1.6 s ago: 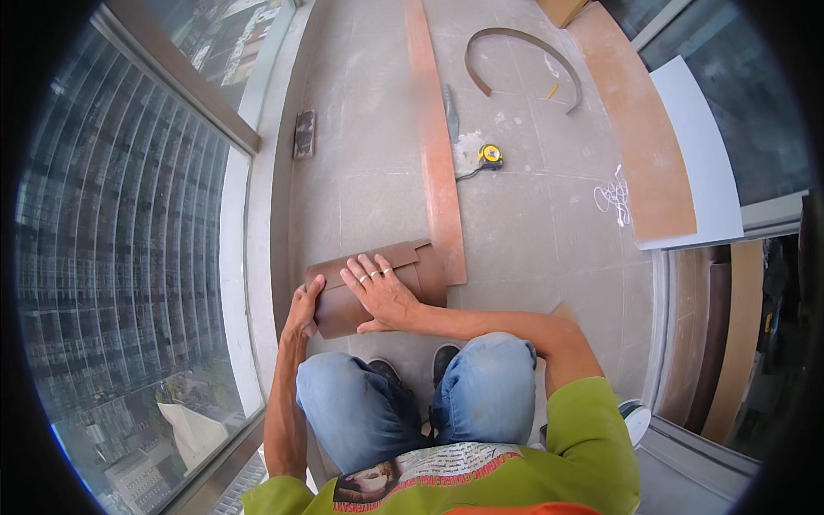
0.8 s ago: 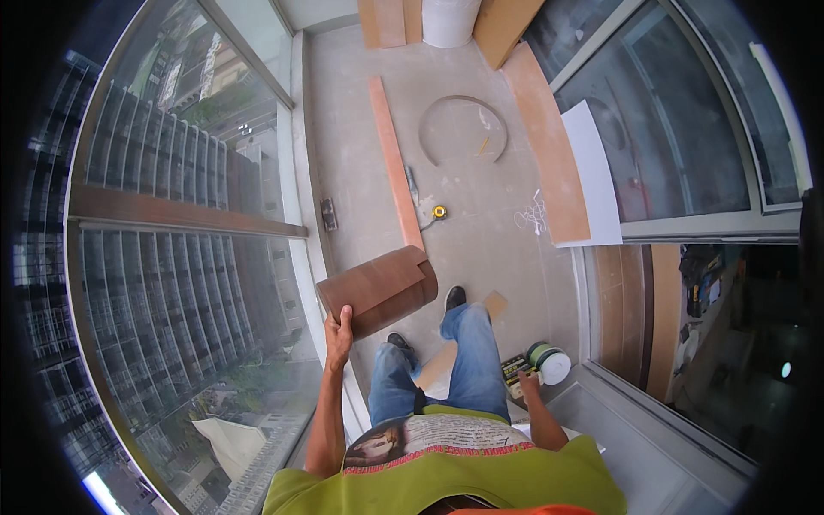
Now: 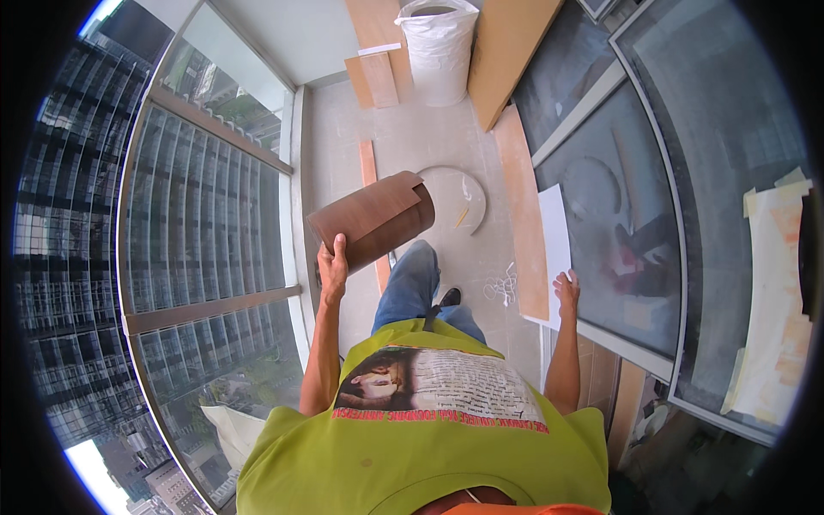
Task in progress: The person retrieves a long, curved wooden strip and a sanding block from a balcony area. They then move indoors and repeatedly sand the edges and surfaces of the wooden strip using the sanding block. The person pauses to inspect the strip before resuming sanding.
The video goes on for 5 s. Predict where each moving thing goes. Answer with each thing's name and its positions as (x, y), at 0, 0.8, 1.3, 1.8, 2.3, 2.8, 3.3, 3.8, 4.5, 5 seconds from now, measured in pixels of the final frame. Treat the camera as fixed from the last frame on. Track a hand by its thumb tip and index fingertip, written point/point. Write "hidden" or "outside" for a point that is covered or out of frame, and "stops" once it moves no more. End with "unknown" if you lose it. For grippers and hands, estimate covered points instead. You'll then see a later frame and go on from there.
rolled brown laminate sheet: (373, 220) (390, 1) outside (431, 9) (437, 29) (441, 52) (438, 14) stops
left hand: (339, 234)/(340, 232) (384, 1)/(377, 12) outside (442, 18)/(436, 21) (447, 43)/(446, 44) (449, 69)/(448, 69) (446, 28)/(444, 30) (417, 22)/(427, 23) (397, 52)/(404, 57) (387, 51)/(390, 52)
right hand: (561, 271)/(568, 270) (514, 203)/(523, 210) (511, 152)/(518, 163) (524, 115)/(530, 127) (512, 129)/(520, 141) (511, 143)/(520, 156) (477, 134)/(484, 147) (425, 131)/(433, 145) (370, 143)/(370, 151) (405, 187)/(409, 190)

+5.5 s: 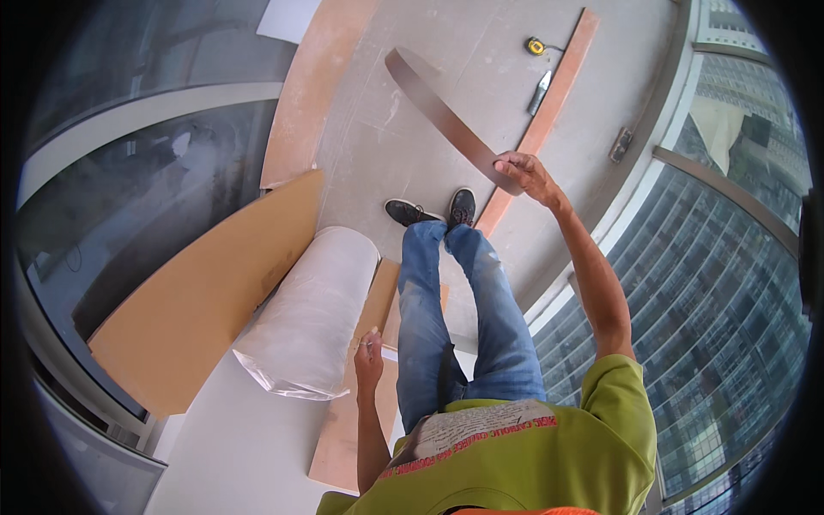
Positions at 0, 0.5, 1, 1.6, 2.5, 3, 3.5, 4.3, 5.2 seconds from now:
long curved brown wooden strip: (451, 125) (630, 165) (609, 161) (635, 65) hidden hidden hidden hidden hidden
left hand: (377, 340)/(374, 331) (369, 280)/(364, 261) (440, 24)/(435, 9) unknown
right hand: (497, 166)/(494, 170) (628, 187)/(612, 188) (602, 209)/(593, 211) (630, 100)/(619, 106) unknown

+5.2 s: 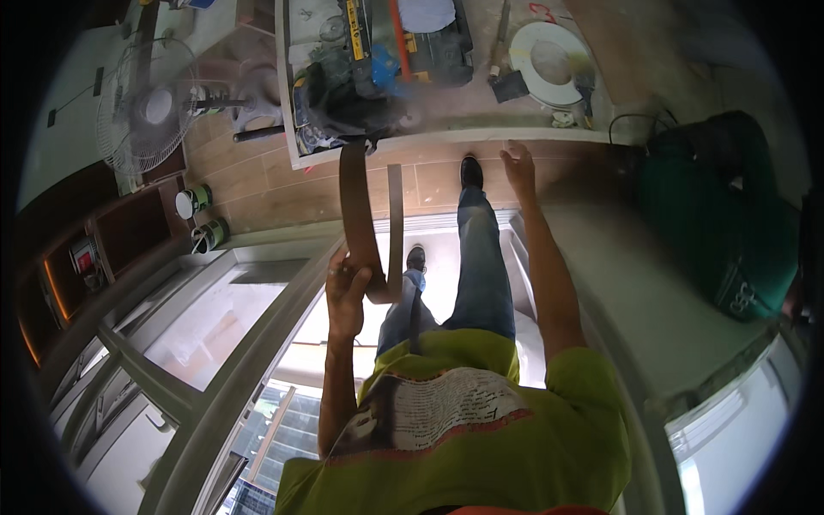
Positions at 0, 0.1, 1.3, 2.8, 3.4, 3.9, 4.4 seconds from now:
long curved brown wooden strip: (359, 232) (359, 221) (337, 305) (371, 466) (351, 478) (352, 489) (350, 488)
dark gray sanding block: (510, 86) (510, 86) (399, 211) (374, 460) (365, 460) stops
left hand: (369, 269)/(356, 240) (371, 270)/(357, 241) (381, 349)/(361, 334) (398, 454)/(389, 457) (378, 475)/(369, 472) (353, 502)/(347, 499) (356, 498)/(349, 497)
right hand: (501, 152)/(511, 141) (506, 137)/(517, 129) (410, 196)/(383, 186) (374, 469)/(372, 464) (366, 468)/(363, 465) (365, 463)/(362, 461) (371, 460)/(367, 458)

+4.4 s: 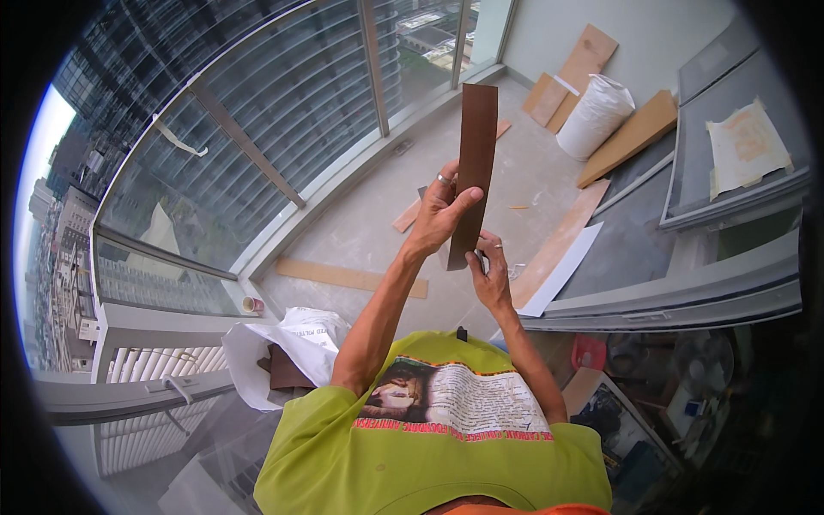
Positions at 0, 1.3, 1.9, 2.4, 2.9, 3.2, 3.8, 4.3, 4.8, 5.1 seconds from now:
long curved brown wooden strip: (474, 174) (445, 131) (486, 95) (463, 81) (478, 92) (479, 95) (489, 103) (492, 90) (510, 69) (519, 65)
dark gray sanding block: (480, 263) (480, 175) (514, 86) (529, 62) (562, 80) (573, 82) (581, 90) (566, 77) (542, 58) (535, 58)
left hand: (480, 191)/(475, 161) (429, 56)/(430, 55) (457, 113)/(464, 121) (426, 90)/(434, 96) (425, 93)/(435, 99) (426, 98)/(436, 101) (413, 127)/(426, 115) (411, 141)/(420, 133) (407, 149)/(416, 141) (408, 151)/(416, 145)
right hand: (469, 253)/(471, 246) (463, 164)/(456, 163) (514, 60)/(507, 62) (534, 40)/(528, 41) (564, 56)/(561, 60) (574, 58)/(572, 62) (585, 68)/(582, 68) (570, 56)/(572, 57) (542, 43)/(543, 49) (530, 45)/(535, 46)

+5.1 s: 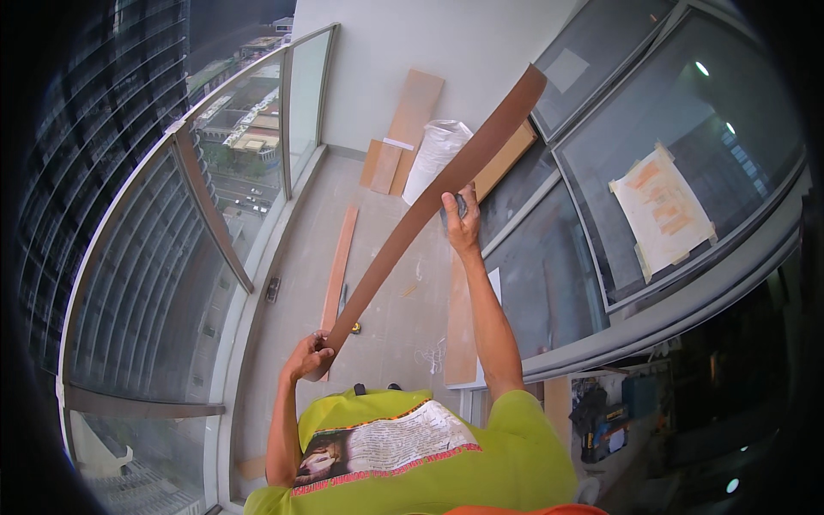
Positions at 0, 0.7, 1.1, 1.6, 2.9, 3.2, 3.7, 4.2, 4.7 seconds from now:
long curved brown wooden strip: (422, 212) (408, 232) (382, 261) (354, 295) (316, 317) (321, 299) (312, 306) (301, 292) (316, 238)
dark gray sanding block: (455, 211) (502, 166) (512, 178) (494, 222) (453, 305) (453, 316) (435, 351) (416, 378) (400, 301)
left hand: (332, 353)/(332, 338) (331, 323)/(334, 307) (277, 304)/(295, 300) (239, 313)/(264, 319) (144, 309)/(188, 292) (173, 303)/(202, 275) (221, 285)/(218, 273) (234, 251)/(236, 235) (319, 196)/(326, 187)
right hand: (445, 195)/(448, 191) (507, 137)/(507, 133) (518, 151)/(517, 149) (495, 200)/(495, 199) (467, 289)/(465, 286) (467, 302)/(464, 299) (451, 338)/(441, 336) (422, 357)/(413, 362) (393, 286)/(393, 275)

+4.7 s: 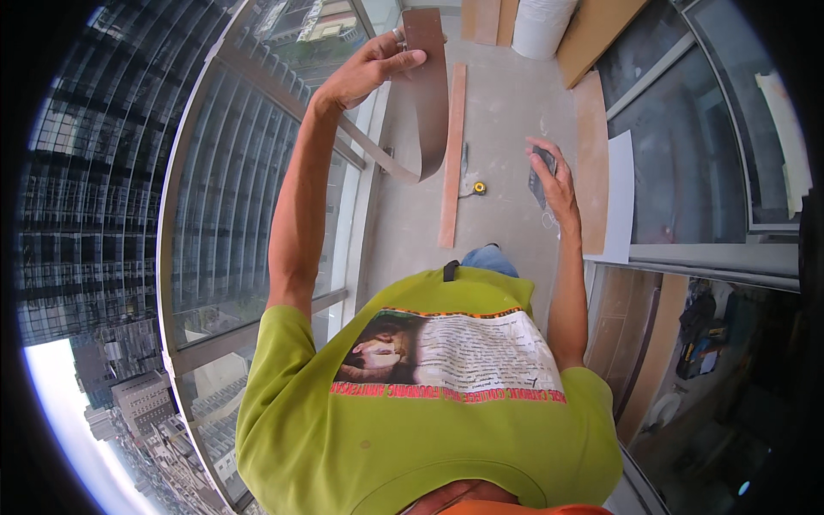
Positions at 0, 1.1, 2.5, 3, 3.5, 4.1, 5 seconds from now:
long curved brown wooden strip: (431, 109) (582, 44) (616, 280) (608, 347) (629, 379) (659, 397) (677, 360)
dark gray sanding block: (541, 175) (665, 19) (686, 393) (624, 405) (626, 431) (645, 449) (656, 397)
left hand: (424, 58)/(431, 46) (514, 47)/(550, 93) (580, 227)/(592, 228) (582, 287)/(582, 289) (614, 311)/(612, 312) (659, 336)/(658, 336) (694, 315)/(693, 312)
right hand: (532, 158)/(530, 143) outside (713, 384)/(712, 384) (642, 410)/(638, 412) (640, 440)/(636, 441) (655, 459)/(651, 460) (661, 401)/(657, 400)

